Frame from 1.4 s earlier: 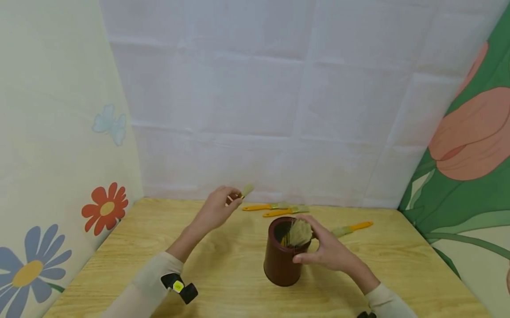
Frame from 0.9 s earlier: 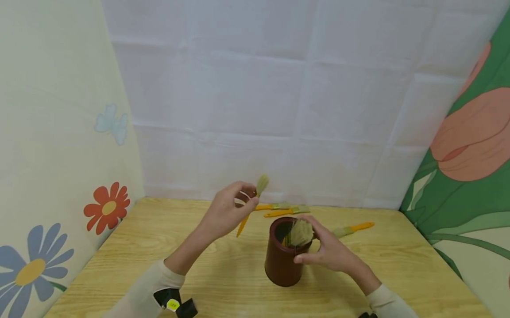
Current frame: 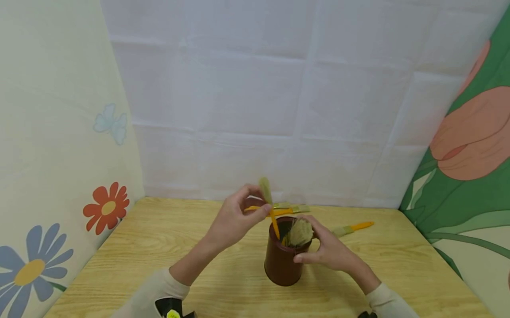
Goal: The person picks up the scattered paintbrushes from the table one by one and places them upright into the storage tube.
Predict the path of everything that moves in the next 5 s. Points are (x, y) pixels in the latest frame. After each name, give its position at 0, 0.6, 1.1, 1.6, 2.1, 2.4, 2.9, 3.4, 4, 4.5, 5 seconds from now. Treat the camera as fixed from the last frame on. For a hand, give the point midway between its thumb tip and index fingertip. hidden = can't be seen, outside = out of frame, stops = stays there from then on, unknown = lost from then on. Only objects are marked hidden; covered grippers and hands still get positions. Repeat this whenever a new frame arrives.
brown storage tube: (284, 256) (284, 257) (284, 257) (284, 256) (285, 256) (285, 256) (277, 254) (273, 253) stops
orange-handled paintbrush: (272, 210) (284, 227) (289, 231) (289, 234) (290, 235) hidden hidden hidden hidden hidden hidden
left hand: (261, 204) (277, 226) (278, 235) (280, 237) (282, 235) (275, 226) (268, 227) (263, 225) stops
right hand: (285, 233) (286, 233) (287, 233) (286, 233) (285, 233) (286, 234) (278, 235) (281, 233) (326, 224) (332, 232) (333, 230)

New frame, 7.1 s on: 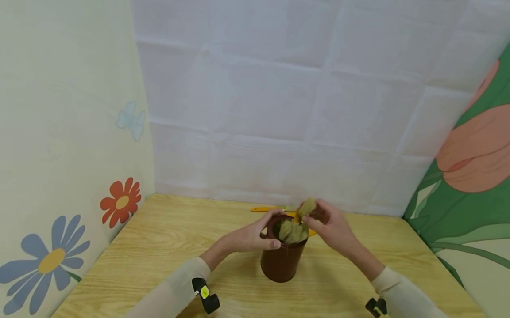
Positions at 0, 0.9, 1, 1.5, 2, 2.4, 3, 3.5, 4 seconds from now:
orange-handled paintbrush: (300, 216) (294, 230) (295, 231) hidden hidden hidden hidden hidden hidden
orange-handled paintbrush: (308, 234) (308, 234) (308, 234) (308, 234) hidden hidden hidden (309, 215) (308, 183)
right hand: (293, 213) (287, 223) (287, 223) (296, 211) (295, 223) (284, 238) (287, 238) (296, 208) (304, 176)

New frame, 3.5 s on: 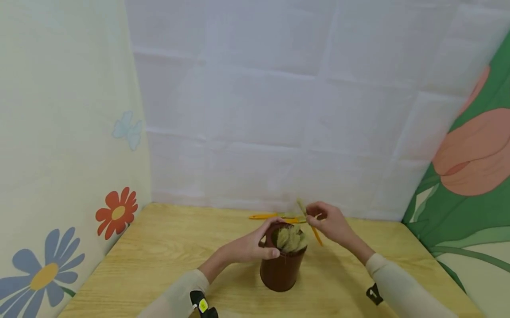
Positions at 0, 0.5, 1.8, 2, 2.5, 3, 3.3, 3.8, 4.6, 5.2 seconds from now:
orange-handled paintbrush: (309, 222) (309, 189) (296, 227) (296, 228) (295, 227) (292, 233) (294, 233) hidden hidden hidden
right hand: (296, 215) (304, 182) (288, 225) (287, 226) (287, 221) (282, 229) (286, 223) (294, 212) (293, 219) (299, 227)

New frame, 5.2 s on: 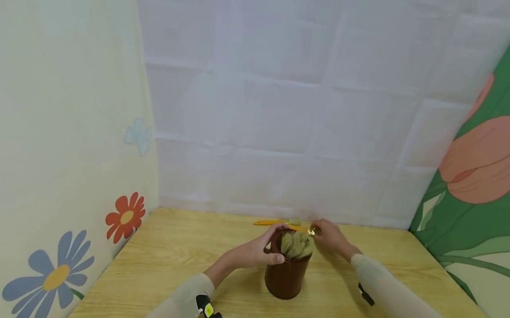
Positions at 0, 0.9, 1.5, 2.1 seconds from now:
orange-handled paintbrush: (304, 231) (308, 236) (307, 229) (310, 213)
right hand: (304, 233) (306, 240) (306, 224) (312, 206)

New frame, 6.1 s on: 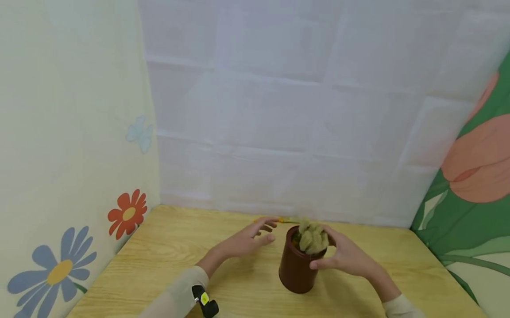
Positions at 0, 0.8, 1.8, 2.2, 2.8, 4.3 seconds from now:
orange-handled paintbrush: (279, 219) (282, 219) (276, 217) (274, 210) (299, 206) (304, 235)
left hand: (268, 227) (274, 218) (270, 217) (273, 203) (289, 198) (292, 238)

